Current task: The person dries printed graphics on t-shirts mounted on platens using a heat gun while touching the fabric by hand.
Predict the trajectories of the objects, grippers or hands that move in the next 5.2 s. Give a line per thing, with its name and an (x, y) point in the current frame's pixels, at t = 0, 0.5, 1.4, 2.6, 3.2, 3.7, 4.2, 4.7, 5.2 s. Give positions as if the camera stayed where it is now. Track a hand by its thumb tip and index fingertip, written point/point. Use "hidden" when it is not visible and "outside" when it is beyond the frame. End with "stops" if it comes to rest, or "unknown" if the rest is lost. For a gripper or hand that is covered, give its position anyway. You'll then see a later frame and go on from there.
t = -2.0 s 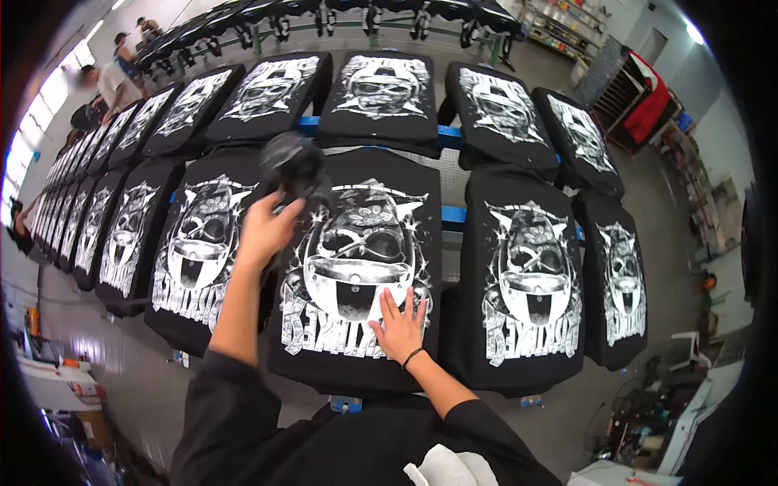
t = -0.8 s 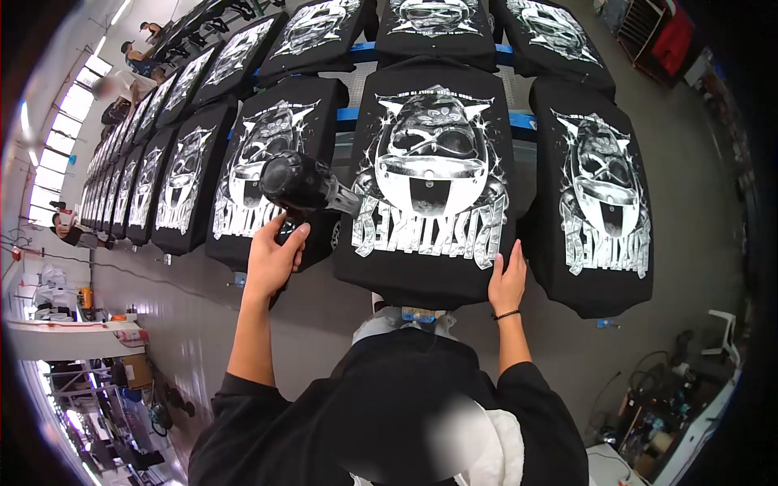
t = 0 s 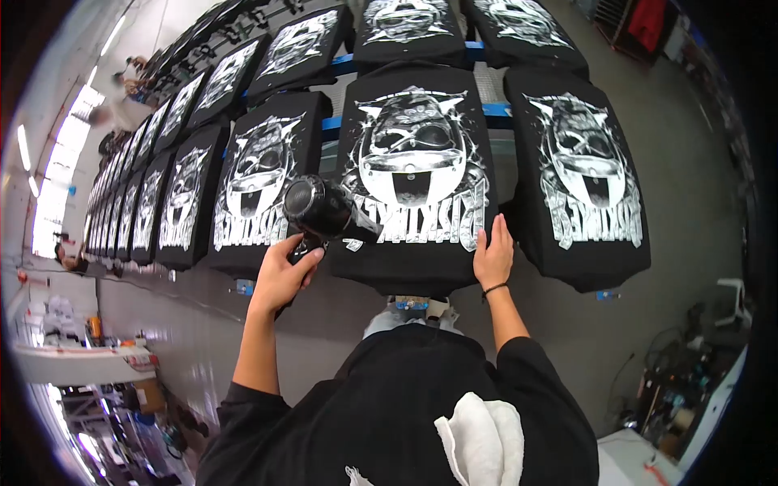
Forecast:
black hair dryer: (323, 209) (354, 197) (418, 192) (439, 199) (275, 208) (302, 175) (359, 184) (447, 194) (382, 169)
left hand: (323, 253)/(318, 241) (344, 240)/(340, 225) (397, 232)/(394, 228) (432, 243)/(423, 239) (275, 247)/(277, 243) (294, 211)/(294, 203) (348, 226)/(347, 216) (434, 238)/(426, 234) (376, 212)/(371, 204)
right hand: (480, 231)/(499, 216) (482, 259)/(502, 243) (510, 300)/(524, 290) (506, 251)/(512, 236) (484, 252)/(502, 238) (485, 258)/(503, 244) (499, 256)/(504, 244) (521, 264)/(524, 250) (504, 256)/(511, 243)

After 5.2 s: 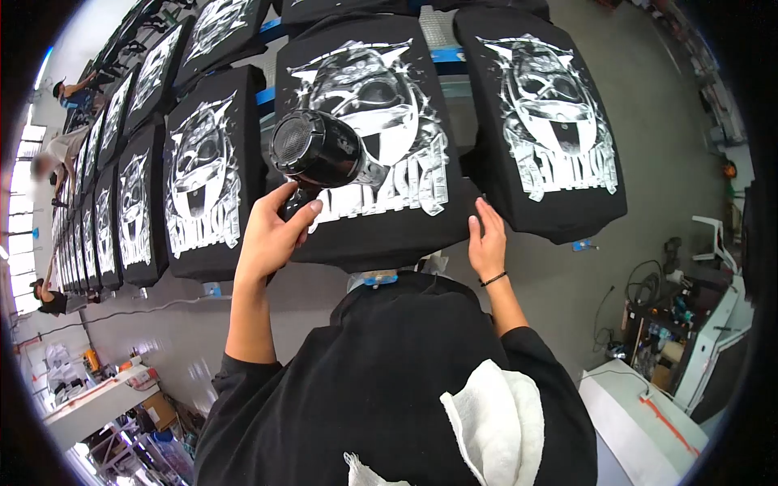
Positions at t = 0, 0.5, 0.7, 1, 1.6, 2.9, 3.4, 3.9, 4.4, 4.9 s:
black hair dryer: (320, 151) (209, 176) (208, 171) (229, 176) (388, 131) (260, 121) (299, 93) (210, 141) (302, 110) (298, 95)
left hand: (320, 204)/(314, 192) (215, 218)/(219, 207) (215, 214)/(216, 204) (229, 223)/(234, 211) (390, 185)/(377, 173) (254, 170)/(252, 154) (285, 144)/(288, 136) (214, 181)/(212, 174) (314, 154)/(300, 148) (311, 134)/(294, 133)
right hand: (473, 218)/(479, 202) (453, 214)/(471, 201) (453, 219)/(470, 206) (457, 210)/(470, 198) (467, 186)/(472, 168) (454, 205)/(465, 189) (459, 211)/(474, 200) (442, 144)/(450, 128) (443, 124)/(447, 104) (449, 131)/(453, 112)

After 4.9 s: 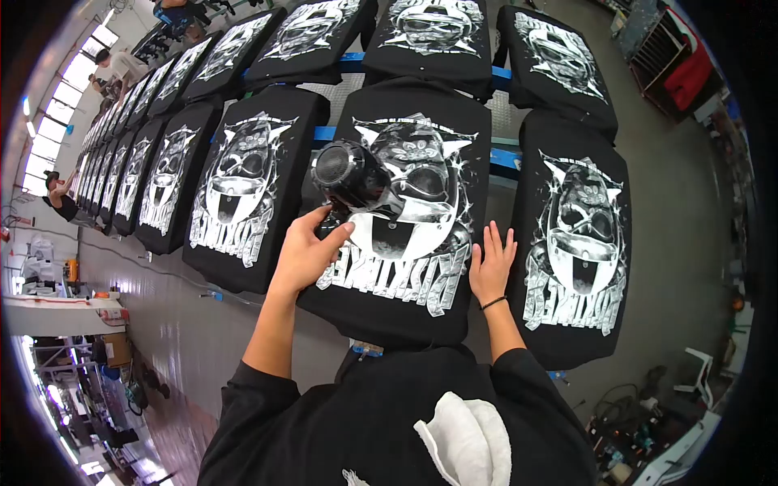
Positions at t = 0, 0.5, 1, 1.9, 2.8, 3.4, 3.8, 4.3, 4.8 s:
black hair dryer: (353, 179) (285, 201) (281, 158) (359, 128) (325, 93) (303, 82) (332, 70) (399, 68) (417, 71)
left hand: (352, 226)/(337, 210) (279, 243)/(280, 232) (276, 202)/(276, 188) (361, 172)/(356, 178) (331, 127)/(327, 134) (303, 112)/(299, 120) (329, 97)/(323, 107) (389, 95)/(381, 102) (407, 101)/(399, 107)
right hand: (477, 246)/(487, 228) (407, 260)/(426, 233) (402, 260)/(423, 236) (460, 233)/(478, 211) (471, 217)/(490, 205) (463, 295)/(479, 288) (463, 298)/(476, 292) stops

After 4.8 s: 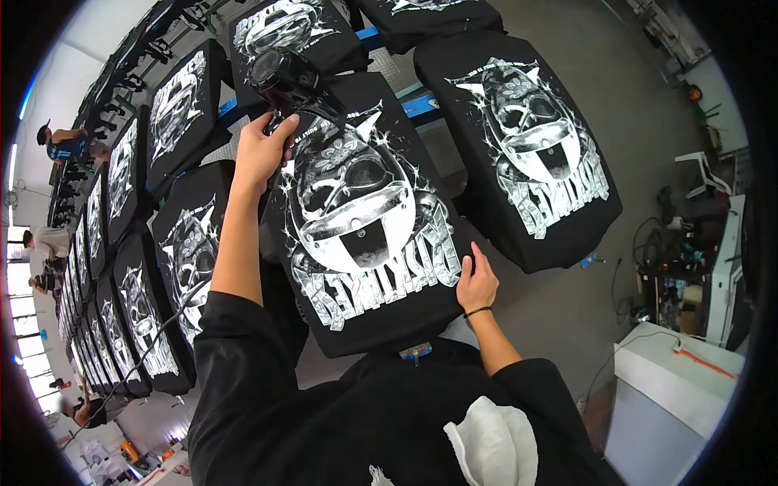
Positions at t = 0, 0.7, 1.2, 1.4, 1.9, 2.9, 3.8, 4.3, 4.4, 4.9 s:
black hair dryer: (289, 81) (328, 69) (326, 65) (326, 64) (220, 144) (238, 173) (280, 113) (227, 201) (214, 223) (229, 270)
left hand: (298, 116)/(294, 127) (337, 110)/(331, 122) (333, 105)/(327, 118) (334, 104)/(327, 118) (232, 175)/(232, 188) (259, 211)/(257, 224) (299, 147)/(297, 155) (254, 241)/(241, 236) (242, 266)/(225, 256) (254, 311)/(246, 301)

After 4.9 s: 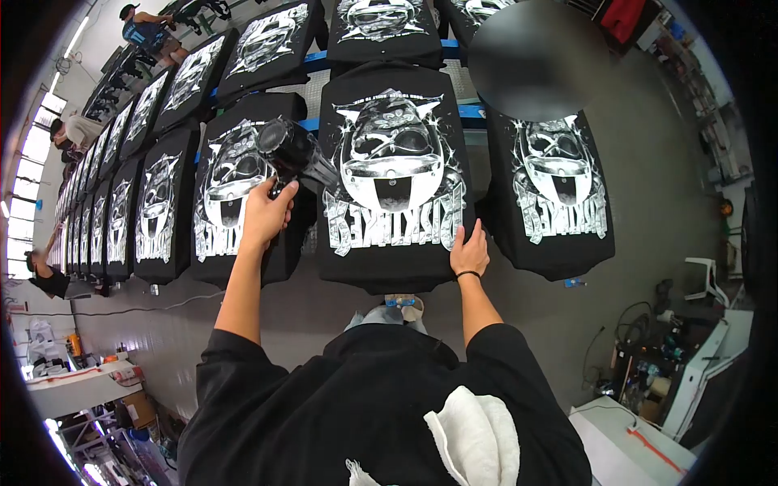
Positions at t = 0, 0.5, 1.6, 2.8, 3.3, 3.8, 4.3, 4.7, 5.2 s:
black hair dryer: (292, 149) (391, 157) (310, 198) (387, 190) (371, 199) (399, 225) (566, 209) (567, 169) (575, 176)
left hand: (297, 185)/(289, 182) (389, 198)/(380, 198) (315, 238)/(307, 234) (384, 236)/(379, 231) (371, 241)/(366, 240) (389, 261)/(380, 257) (563, 243)/(554, 243) (563, 202)/(554, 207) (574, 204)/(565, 202)
right hand: (460, 227)/(480, 219) (460, 229)/(480, 221) (467, 229)/(484, 221) (481, 301)/(481, 292) (482, 365)/(472, 373) (569, 304)/(567, 305) (598, 293)/(596, 290) (609, 250)/(613, 243) (602, 240)/(612, 234)

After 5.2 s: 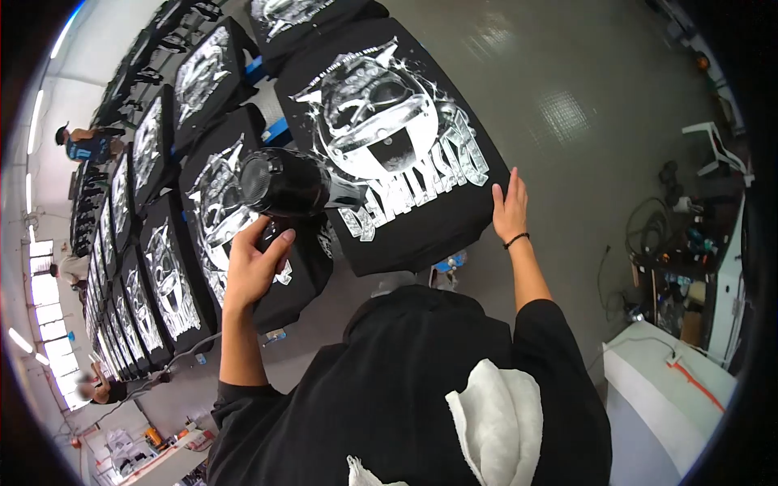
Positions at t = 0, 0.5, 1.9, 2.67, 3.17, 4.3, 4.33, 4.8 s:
black hair dryer: (289, 185) (311, 176) (440, 148) (246, 240) (253, 205) (249, 229) (251, 228) (256, 208)
left hand: (291, 230)/(289, 228) (308, 228)/(307, 221) (449, 204)/(436, 203) (265, 282)/(265, 276) (265, 249)/(267, 245) (272, 268)/(273, 265) (273, 267)/(274, 264) (275, 251)/(275, 246)
right hand: (494, 185)/(515, 167) (507, 186)/(514, 174) (543, 211)/(536, 206) (585, 245)/(594, 271) (608, 303)/(602, 327) (577, 92)/(571, 103) (597, 86)/(587, 92) (689, 322)/(673, 319)

